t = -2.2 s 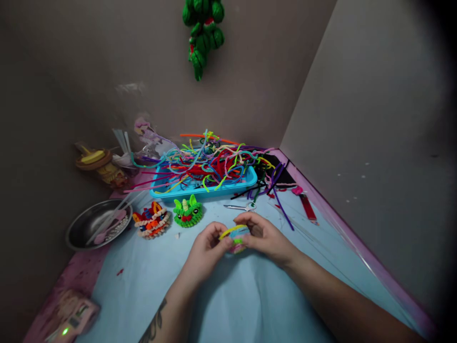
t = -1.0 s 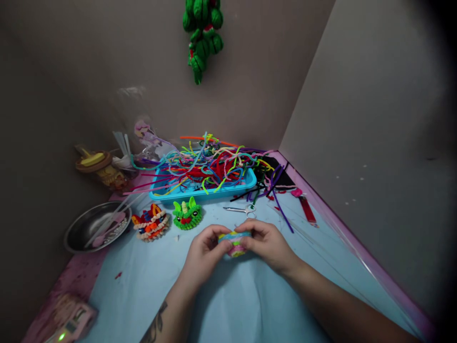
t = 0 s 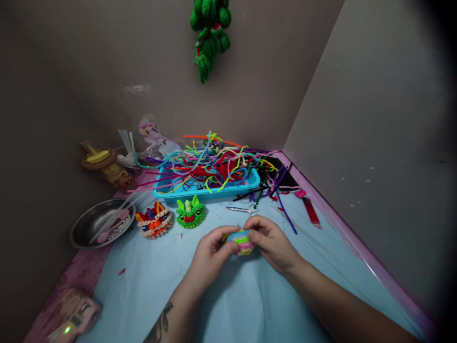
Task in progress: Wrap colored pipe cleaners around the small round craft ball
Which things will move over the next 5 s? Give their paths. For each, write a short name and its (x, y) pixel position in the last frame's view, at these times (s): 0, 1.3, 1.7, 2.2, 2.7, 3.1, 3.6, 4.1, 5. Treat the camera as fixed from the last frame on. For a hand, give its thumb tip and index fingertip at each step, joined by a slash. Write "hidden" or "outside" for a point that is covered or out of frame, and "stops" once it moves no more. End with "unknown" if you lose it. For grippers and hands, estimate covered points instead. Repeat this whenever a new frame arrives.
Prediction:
striped pipe cleaner dome: (241, 242) (240, 248) (234, 234) (234, 237) (230, 243) (229, 238) (229, 230) (224, 244) (235, 250)
left hand: (239, 242)/(238, 229) (241, 248)/(238, 241) (242, 249)/(230, 216) (243, 249)/(232, 215) (228, 243)/(227, 222) (230, 238)/(223, 220) (233, 234)/(221, 216) (230, 260)/(225, 231) (240, 251)/(243, 236)
right hand: (248, 234)/(247, 229) (248, 234)/(247, 235) (244, 235)/(247, 241) (243, 239)/(247, 246) (243, 246)/(246, 253) (243, 238)/(242, 243) (240, 236)/(238, 227) (238, 246)/(229, 236) (253, 236)/(244, 230)

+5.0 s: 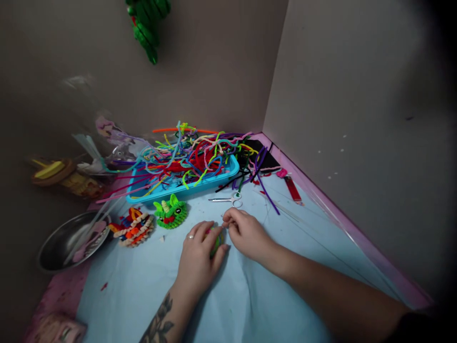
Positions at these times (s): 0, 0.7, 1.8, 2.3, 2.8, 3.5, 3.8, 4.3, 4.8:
striped pipe cleaner dome: (217, 244) (209, 238) (200, 230) (214, 235) (219, 240) (217, 235) (209, 226) (213, 237) (225, 252)
left hand: (223, 244)/(225, 228) (220, 253)/(218, 220) (190, 215)/(196, 209) (203, 230)/(204, 216) (217, 239)/(212, 231) (208, 230)/(207, 225) (199, 223)/(196, 211) (225, 244)/(211, 215) (213, 232)/(229, 229)
right hand: (235, 226)/(225, 222) (231, 218)/(225, 208) (216, 236)/(214, 221) (219, 231)/(219, 229) (218, 237)/(219, 228) (219, 227)/(220, 219) (221, 222)/(217, 211) (221, 225)/(213, 219) (224, 240)/(217, 212)

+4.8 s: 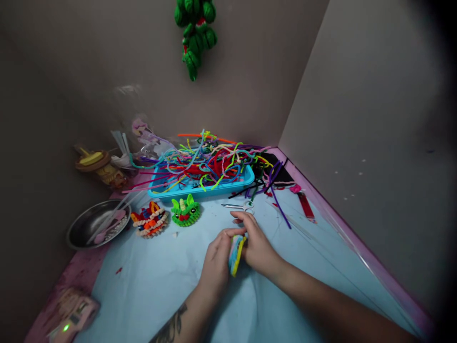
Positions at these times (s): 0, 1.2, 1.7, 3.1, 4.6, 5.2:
striped pipe cleaner dome: (237, 254) (237, 254) (235, 255) (229, 242) (237, 245) (225, 229)
left hand: (229, 233)/(243, 233) (222, 229)/(236, 223) (227, 231)/(243, 234) (216, 224)/(231, 221) (212, 223)/(222, 216) (214, 226)/(213, 215)
right hand: (236, 244)/(231, 215) (238, 241)/(236, 235) (234, 249)/(233, 213) (246, 240)/(241, 214) (247, 234)/(242, 234) (232, 245)/(233, 213)

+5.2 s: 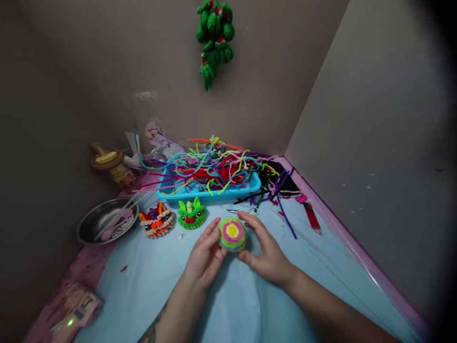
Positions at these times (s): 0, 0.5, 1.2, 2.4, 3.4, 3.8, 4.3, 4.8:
striped pipe cleaner dome: (232, 233) (233, 234) (218, 260) outside (216, 337) (216, 335) (216, 328) (217, 334)
left hand: (220, 230)/(219, 219) (222, 234)/(219, 220) (218, 281)/(203, 243) outside/(186, 337) (180, 323)/(199, 317) (200, 327)/(201, 327) (194, 328)/(200, 321) (200, 336)/(201, 302)
right hand: (239, 250)/(241, 217) (241, 251)/(238, 216) (225, 278)/(222, 242) outside outside outside outside outside

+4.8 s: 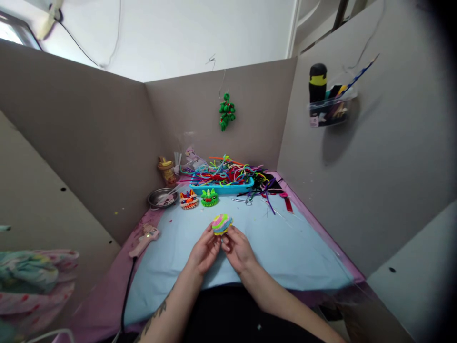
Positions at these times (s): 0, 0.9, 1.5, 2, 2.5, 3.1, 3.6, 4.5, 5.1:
striped pipe cleaner dome: (221, 225) (217, 237) (216, 239) (217, 239) (217, 241) (219, 243) (216, 243) (219, 246) (217, 241)
right hand: (226, 227)/(226, 231) (213, 241)/(216, 247) (216, 242)/(218, 248) (220, 239)/(222, 247) (214, 244)/(217, 252) (218, 241)/(218, 251) (217, 240)/(221, 247) (218, 240)/(221, 253) (212, 252)/(216, 257)

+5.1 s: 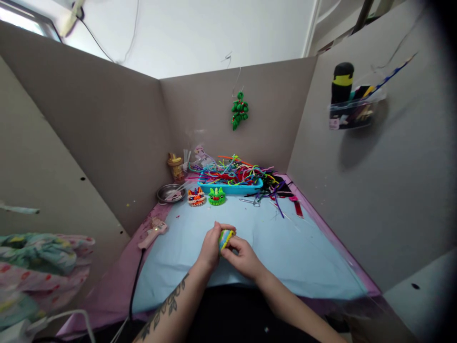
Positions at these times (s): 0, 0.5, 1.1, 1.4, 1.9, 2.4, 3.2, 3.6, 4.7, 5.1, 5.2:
striped pipe cleaner dome: (226, 239) (227, 238) (231, 245) (228, 238) (226, 226) (229, 229) (228, 226) (224, 217) stops
left hand: (218, 221)/(233, 228) (220, 222)/(232, 231) (228, 236)/(236, 226) (218, 229)/(217, 209) (219, 228)/(218, 219) (222, 229)/(221, 220) (224, 232)/(216, 226) (220, 227)/(216, 223) (219, 225)/(218, 204) (220, 226)/(219, 205) (220, 223)/(219, 204)
right hand: (221, 250)/(224, 255) (224, 245)/(222, 247) (235, 234)/(228, 240) (231, 240)/(225, 236) (237, 224)/(234, 220) (227, 243)/(227, 216) (232, 241)/(231, 215) (222, 228)/(220, 208) (250, 209)/(246, 206) (229, 223)/(219, 210) (228, 224)/(219, 210)

